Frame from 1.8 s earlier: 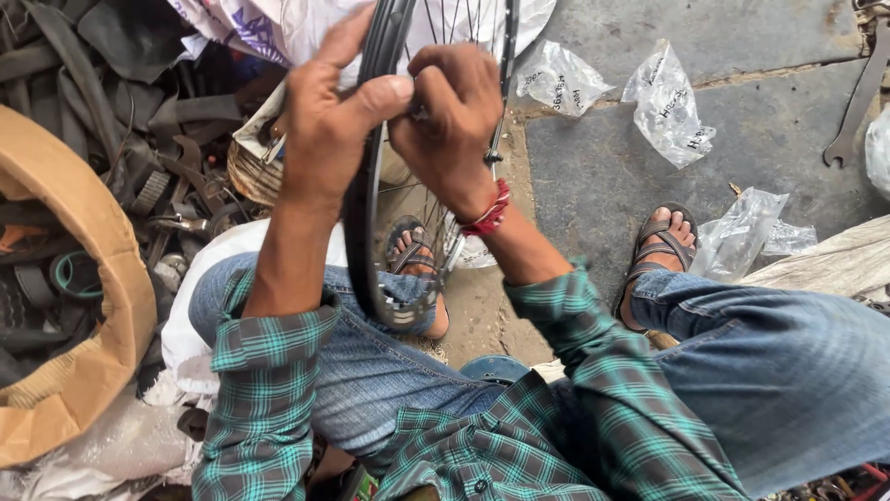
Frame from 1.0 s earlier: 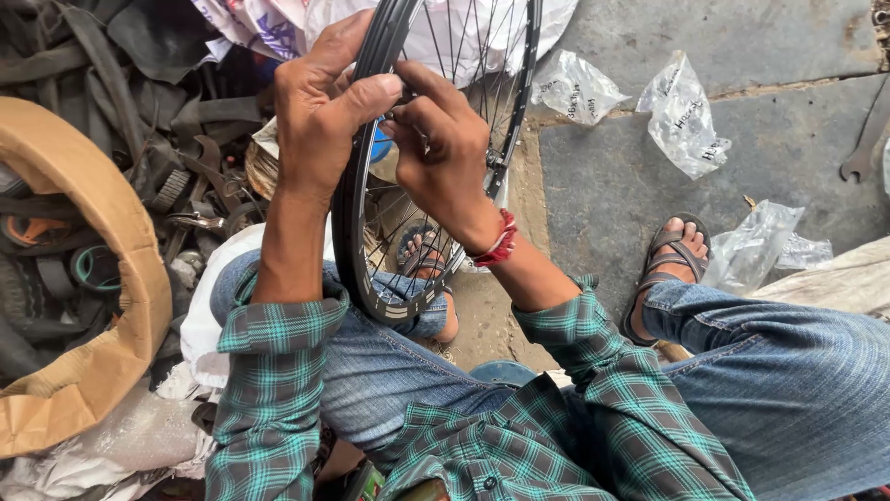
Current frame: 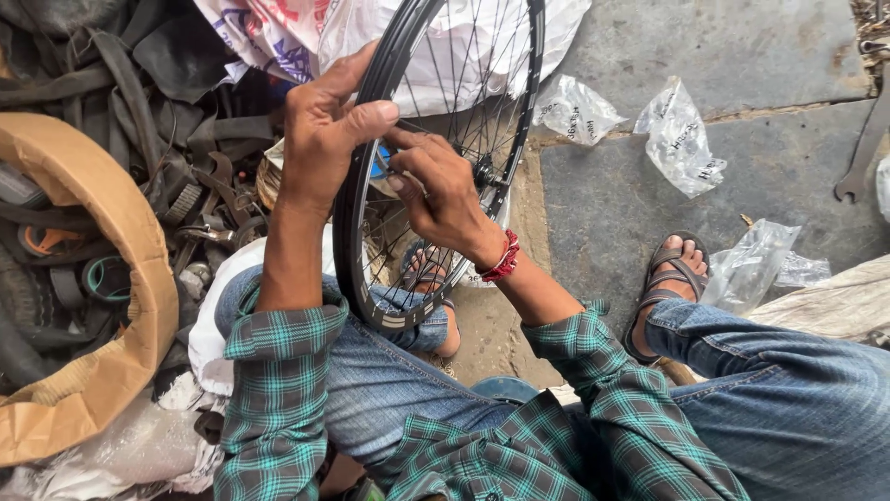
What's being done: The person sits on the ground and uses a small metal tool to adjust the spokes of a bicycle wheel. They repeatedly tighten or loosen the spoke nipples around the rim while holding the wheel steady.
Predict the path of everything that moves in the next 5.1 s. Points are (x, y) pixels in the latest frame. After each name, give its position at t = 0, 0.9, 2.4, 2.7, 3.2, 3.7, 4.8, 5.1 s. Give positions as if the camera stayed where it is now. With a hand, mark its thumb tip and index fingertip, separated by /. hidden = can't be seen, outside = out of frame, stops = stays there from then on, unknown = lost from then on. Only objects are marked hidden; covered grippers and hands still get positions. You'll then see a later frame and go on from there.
black spoked bicycle wheel: (445, 139) (434, 184) (420, 190) (421, 193) (429, 188) (433, 158) (415, 144) (418, 144)
small metal spoke wrench: (389, 160) (367, 183) (372, 179) (378, 179) (383, 205) hidden (361, 205) (360, 200)
left hand: (387, 110)/(387, 40) (375, 144)/(372, 82) (379, 133)/(377, 74) (386, 136)/(385, 77) (386, 147)/(384, 85) (384, 123)/(386, 64) (362, 106)/(360, 43) (362, 102)/(361, 38)
right hand: (394, 176)/(396, 161) (373, 206)/(378, 211) (360, 194)/(376, 164) (378, 186)/(388, 180) (388, 213)/(390, 204) (394, 203)/(386, 187) (367, 220)/(358, 179) (356, 213)/(362, 185)

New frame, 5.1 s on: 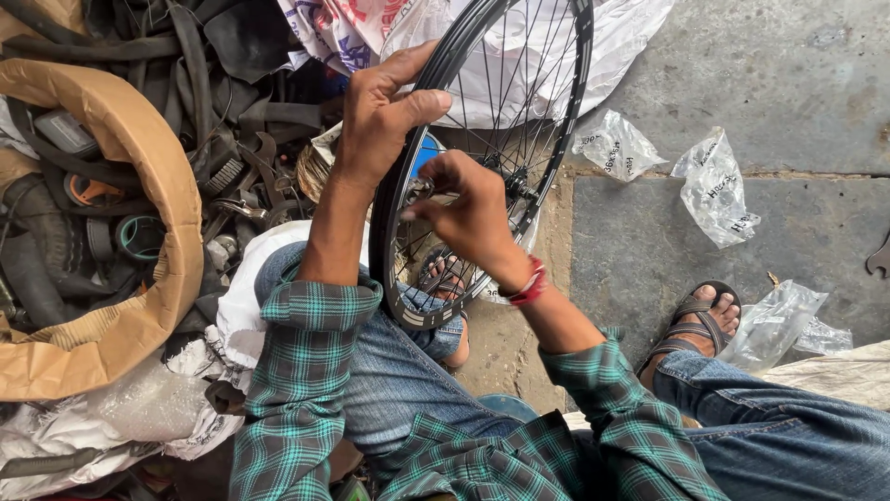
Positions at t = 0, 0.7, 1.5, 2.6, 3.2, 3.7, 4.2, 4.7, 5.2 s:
small metal spoke wrench: (419, 191) (419, 197) (419, 181) (404, 214) (406, 213) (410, 217) (408, 207) (404, 215) (407, 223)
left hand: (442, 99)/(449, 42) (457, 105)/(462, 43) (445, 98)/(451, 36) (428, 91)/(433, 34) (439, 90)/(449, 47) (449, 94)/(455, 46) (437, 88)/(445, 71) (431, 91)/(437, 76) (442, 85)/(440, 84)
right hand: (411, 203)/(424, 177) (422, 203)/(426, 185) (429, 181)/(419, 176) (410, 232)/(410, 213) (407, 215)/(418, 208) (405, 231)/(391, 190) (395, 225)/(406, 188) (412, 235)/(431, 226) (405, 232)/(415, 229)

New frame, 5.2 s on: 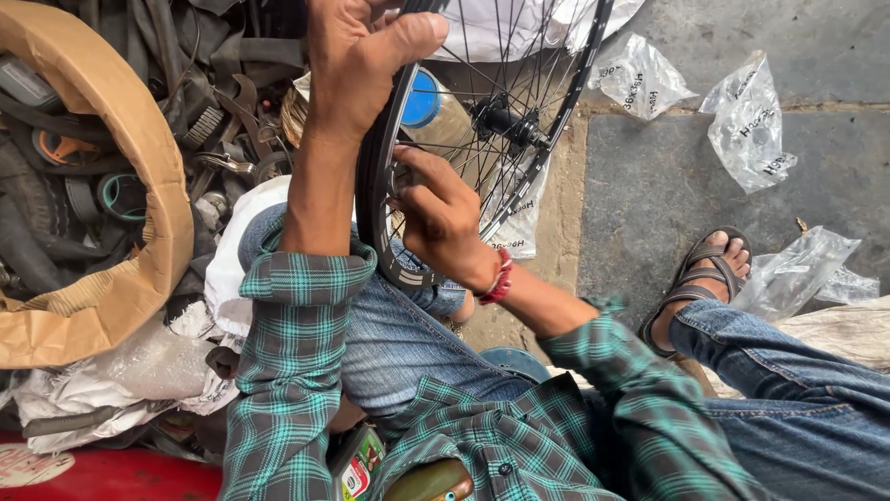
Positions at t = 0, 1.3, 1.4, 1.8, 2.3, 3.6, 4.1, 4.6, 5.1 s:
black spoked bicycle wheel: (484, 95) (482, 95) (483, 97) (479, 92) (478, 93) (505, 106) (522, 97) (515, 112) (513, 110)
small metal spoke wrench: (400, 188) (401, 214) (405, 214) (390, 203) (392, 202) (527, 71) (501, 54) (495, 45) (472, 86)
left hand: (432, 23)/(430, 21) (439, 22)/(423, 48) (436, 27)/(425, 45) (411, 14)/(406, 31) (401, 15)/(403, 28) (496, 132)/(502, 19) (466, 94)/outside (453, 79)/outside (450, 79)/outside
right hand: (399, 199)/(409, 195) (420, 212)/(406, 206) (417, 217)/(416, 209) (412, 213)/(418, 212) (398, 213)/(388, 180) (497, 58)/(494, 33) (510, 48)/(482, 18) (510, 50)/(523, 46) (489, 67)/(493, 53)

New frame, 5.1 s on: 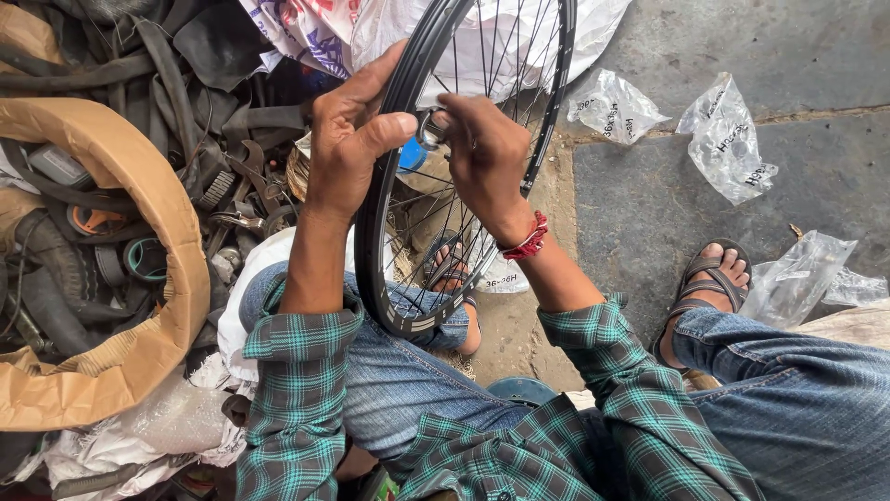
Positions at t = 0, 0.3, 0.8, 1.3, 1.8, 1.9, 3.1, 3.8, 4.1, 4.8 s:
small metal spoke wrench: (432, 128) (421, 120) (420, 120) (415, 120) (421, 128) (422, 126) (402, 161) (397, 160) (402, 162) (399, 189)
left hand: (405, 125)/(408, 41) (397, 119)/(400, 39) (398, 120)/(400, 43) (391, 119)/(395, 40) (397, 119)/(401, 42) (394, 118)/(397, 41) (391, 118)/(388, 42) (384, 119)/(386, 42) (392, 115)/(393, 42) (385, 110)/(386, 34)
right hand: (445, 111)/(446, 98) (435, 127)/(422, 105) (419, 146)/(427, 95) (401, 139)/(423, 98) (410, 130)/(432, 124) (413, 133)/(431, 118) (410, 187)/(403, 141) (394, 189)/(387, 150) (384, 178)/(411, 158) (397, 200)/(398, 160)

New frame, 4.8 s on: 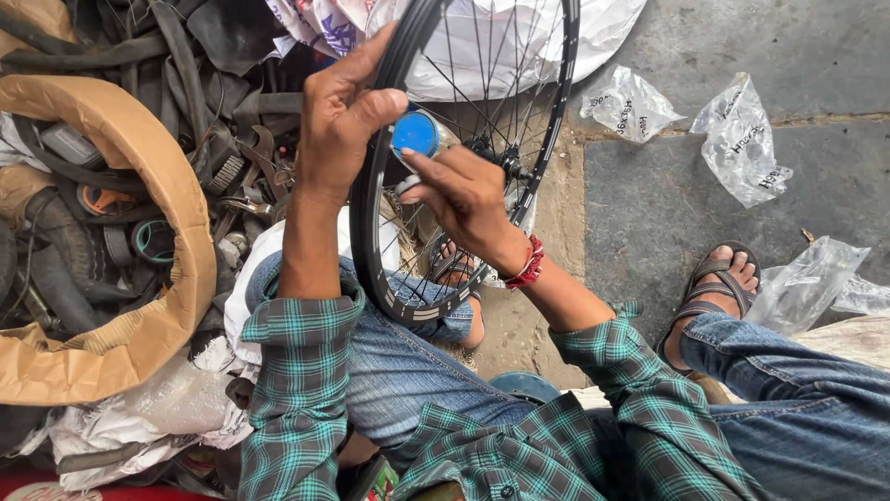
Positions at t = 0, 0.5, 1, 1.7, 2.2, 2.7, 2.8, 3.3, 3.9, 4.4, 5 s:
small metal spoke wrench: (407, 182) (397, 185) (397, 183) (389, 180) (388, 183) (386, 178) (385, 178) (391, 190) (386, 180) (388, 187) (385, 193)
left hand: (395, 101)/(398, 22) (395, 99)/(396, 19) (392, 94)/(393, 18) (385, 92)/(387, 15) (383, 95)/(381, 16) (379, 93)/(382, 15) (378, 90)/(380, 15) (391, 98)/(390, 18) (382, 99)/(386, 22) stops
right hand: (404, 193)/(406, 152) (395, 193)/(409, 172) (398, 189)/(395, 160) (399, 185)/(381, 162) (384, 214)/(387, 155) (385, 202)/(379, 149) (380, 204)/(380, 145) (378, 194)/(375, 152) (376, 203)/(380, 158) (396, 211)/(395, 190) (384, 212)/(395, 199)

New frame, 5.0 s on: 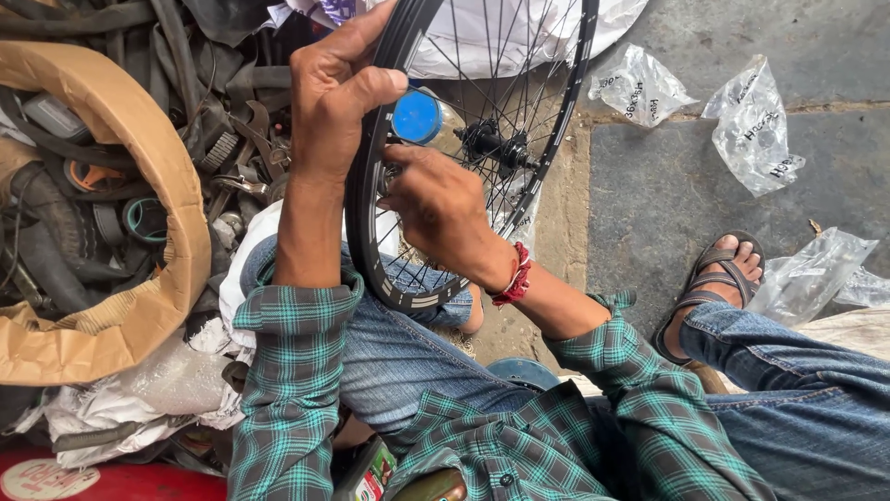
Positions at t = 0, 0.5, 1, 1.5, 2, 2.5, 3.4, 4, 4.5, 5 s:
small metal spoke wrench: (389, 181) (393, 181) (404, 194) (403, 189) (395, 209) (393, 211) (387, 207) (387, 208) (387, 217) (397, 235)
right hand: (388, 200)/(399, 188) (392, 183)/(401, 172) (402, 197)/(404, 178) (392, 209)/(418, 187) (396, 226)/(385, 196) (399, 238)/(382, 193) (389, 236)/(374, 182) (378, 230)/(388, 193) (391, 210)/(404, 211) (413, 245)/(405, 228)

